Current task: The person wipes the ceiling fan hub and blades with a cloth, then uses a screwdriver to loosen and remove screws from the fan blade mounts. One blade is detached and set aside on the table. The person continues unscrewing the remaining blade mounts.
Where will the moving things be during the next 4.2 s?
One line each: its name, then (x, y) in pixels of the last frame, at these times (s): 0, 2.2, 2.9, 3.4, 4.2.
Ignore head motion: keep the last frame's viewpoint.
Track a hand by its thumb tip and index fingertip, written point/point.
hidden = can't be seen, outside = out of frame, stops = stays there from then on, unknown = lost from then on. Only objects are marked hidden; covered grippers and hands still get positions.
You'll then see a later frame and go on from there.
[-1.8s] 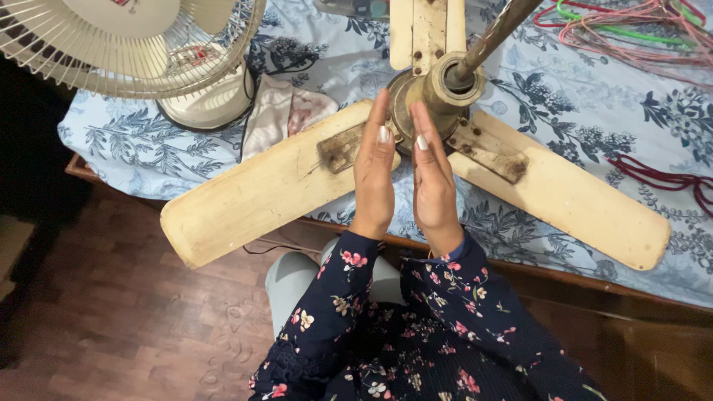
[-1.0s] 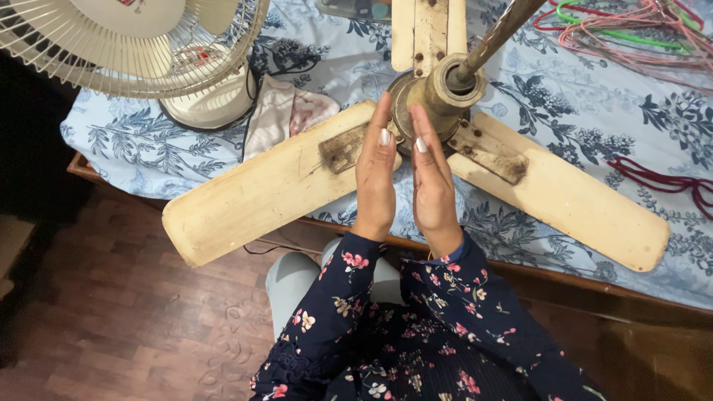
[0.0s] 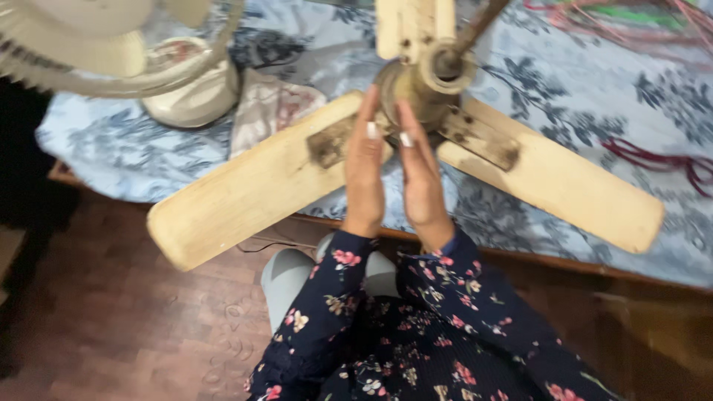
cream three-blade ceiling fan: (421, 95) (429, 95) (417, 130) (414, 128) (417, 124)
yellow-handled screwdriver: hidden (383, 221) (343, 162) (347, 137) (417, 180)
white cloth with pink stains: (271, 108) (271, 108) (271, 108) (271, 108) (285, 97)
left hand: (371, 126)/(371, 89) (374, 226)/(372, 211) (333, 183)/(328, 170) (336, 156)/(334, 139) (313, 130)/(298, 105)
right hand: (407, 136)/(400, 102) (486, 19)/(495, 25) (478, 45)/(485, 68) (452, 79)/(497, 53) (400, 183)/(407, 173)

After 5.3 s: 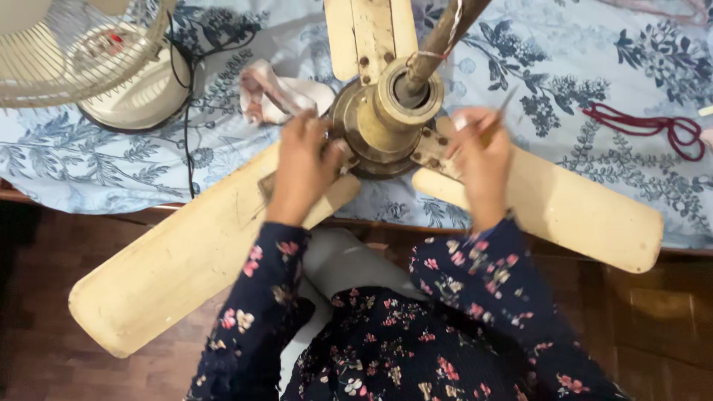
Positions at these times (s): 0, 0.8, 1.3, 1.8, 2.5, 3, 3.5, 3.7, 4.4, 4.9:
cream three-blade ceiling fan: (381, 125) (390, 156) (376, 149) (364, 158) (377, 151) (376, 143) (370, 150) (357, 154) (363, 160) (383, 155)
yellow-handled screwdriver: (492, 125) (453, 46) (579, 160) (472, 130) (457, 90) (451, 86) (444, 96) (444, 91) (429, 99) (441, 104)
lavender cloth: hidden hidden (505, 148) (257, 159) (341, 217) (302, 165) (177, 259) (304, 198) (295, 226) (311, 150)
left hand: (341, 148)/(327, 118) (363, 192)/(355, 157) (391, 202)/(375, 173) (282, 178)/(254, 153) (377, 236)/(381, 220) (329, 177)/(326, 156) (184, 264)/(154, 245) (326, 212)/(320, 187) (318, 237)/(313, 223) (355, 163)/(346, 152)
right hand: (460, 125)/(458, 121) (458, 13)/(460, 7) (550, 174)/(554, 169) (407, 128)/(445, 92) (417, 78)/(426, 66) (412, 91)/(420, 77) (409, 92)/(417, 83) (401, 90)/(414, 73) (388, 105)/(396, 90) (405, 110)/(410, 94)

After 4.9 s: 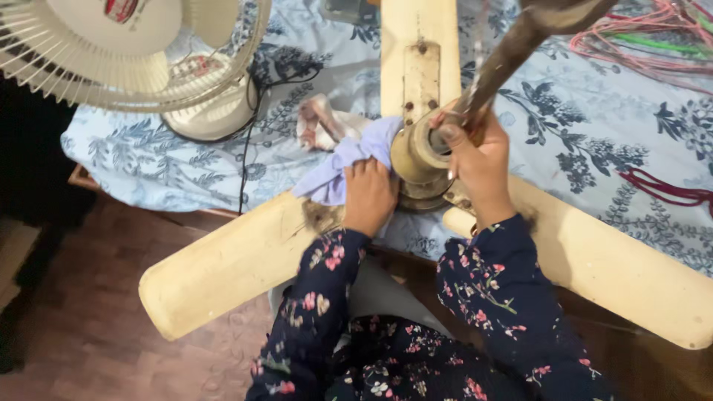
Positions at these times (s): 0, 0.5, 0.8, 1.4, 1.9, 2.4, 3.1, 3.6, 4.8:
cream three-blade ceiling fan: (421, 165) (418, 164) (431, 177) (427, 173) (433, 189) (421, 181) (449, 195) (428, 202) (423, 205)
yellow-handled screwdriver: (479, 125) (470, 125) (478, 132) (469, 129) (475, 127) (517, 120) (658, 98) (588, 165) (574, 42)
lavender cloth: (351, 159) (334, 150) (415, 148) (396, 115) (417, 88) (471, 108) (354, 214) (323, 196) (261, 251)
left hand: (389, 176)/(382, 165) (326, 152)/(330, 138) (399, 151)/(402, 126) (401, 123)/(407, 111) (402, 88)/(399, 67) (508, 130)/(488, 92) (380, 216)/(373, 191) (371, 176)/(346, 162) (485, 88)/(456, 99)
right hand: (446, 126)/(451, 114) (437, 127)/(443, 115) (443, 125)/(449, 114) (437, 134)/(440, 120) (445, 137)/(447, 121) (443, 143)/(447, 122) (553, 94)/(592, 72) (507, 141)/(499, 113) outside

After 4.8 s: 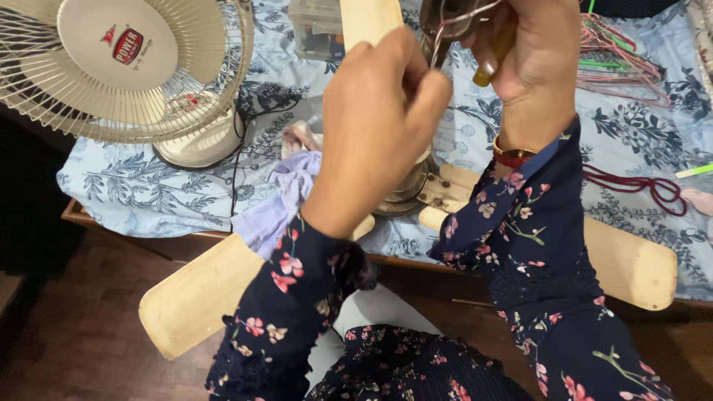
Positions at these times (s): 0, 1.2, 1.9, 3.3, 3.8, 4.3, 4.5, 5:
cream three-blade ceiling fan: (401, 184) (396, 191) (400, 177) (412, 177) (419, 180) stops
yellow-handled screwdriver: (498, 50) (474, 54) (504, 99) (594, 34) (588, 34) (585, 28) (581, 26) (563, 38)
left hand: (435, 77)/(416, 86) (458, 46)/(449, 15) outside outside outside outside/(414, 9) outside outside
right hand: outside/(491, 1) outside (516, 15)/(499, 16) outside outside outside outside outside

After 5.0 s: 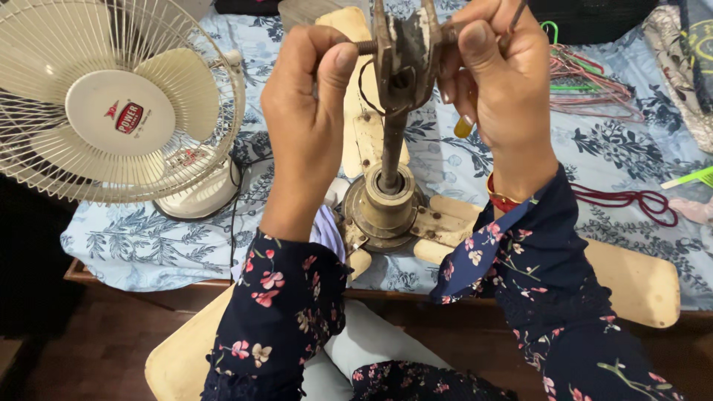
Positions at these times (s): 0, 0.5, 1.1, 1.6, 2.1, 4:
cream three-blade ceiling fan: (385, 209) (378, 199) (382, 210) (393, 210) (393, 209) (393, 196)
yellow-handled screwdriver: (492, 72) (492, 177) (309, 108) (364, 114) (366, 130) (467, 63)
left hand: (345, 46)/(342, 46) (461, 214)/(451, 165) (302, 138)/(290, 115) (348, 146)/(339, 110) (361, 172)/(344, 136) (428, 42)/(438, 18)
right hand: (479, 31)/(463, 41) (593, 147)/(503, 141) (455, 71)/(446, 23) (522, 65)/(476, 15) (409, 85)/(456, 3) (426, 81)/(418, 43)

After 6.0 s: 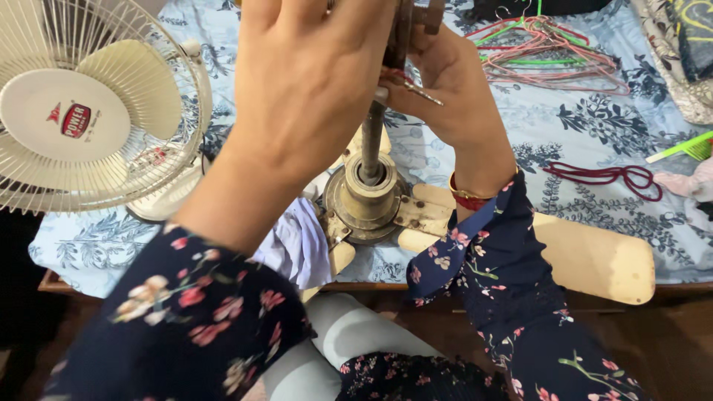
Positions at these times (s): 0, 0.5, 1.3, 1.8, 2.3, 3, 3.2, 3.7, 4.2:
cream three-blade ceiling fan: (365, 200) (361, 204) (354, 219) (351, 221) (356, 223) (355, 234) (355, 216) (343, 211) (341, 218)
yellow-handled screwdriver: hidden hidden (339, 147) (339, 155) (368, 179) (351, 178) (306, 197) (314, 254) (311, 262)
right hand: (376, 91)/(379, 43) (375, 101)/(372, 32) (404, 66)/(385, 43) (418, 14)/(419, 21) (420, 85)/(421, 74) (424, 117)/(419, 105) (432, 129)/(419, 115) (349, 213)/(371, 161) (364, 212)/(371, 145)

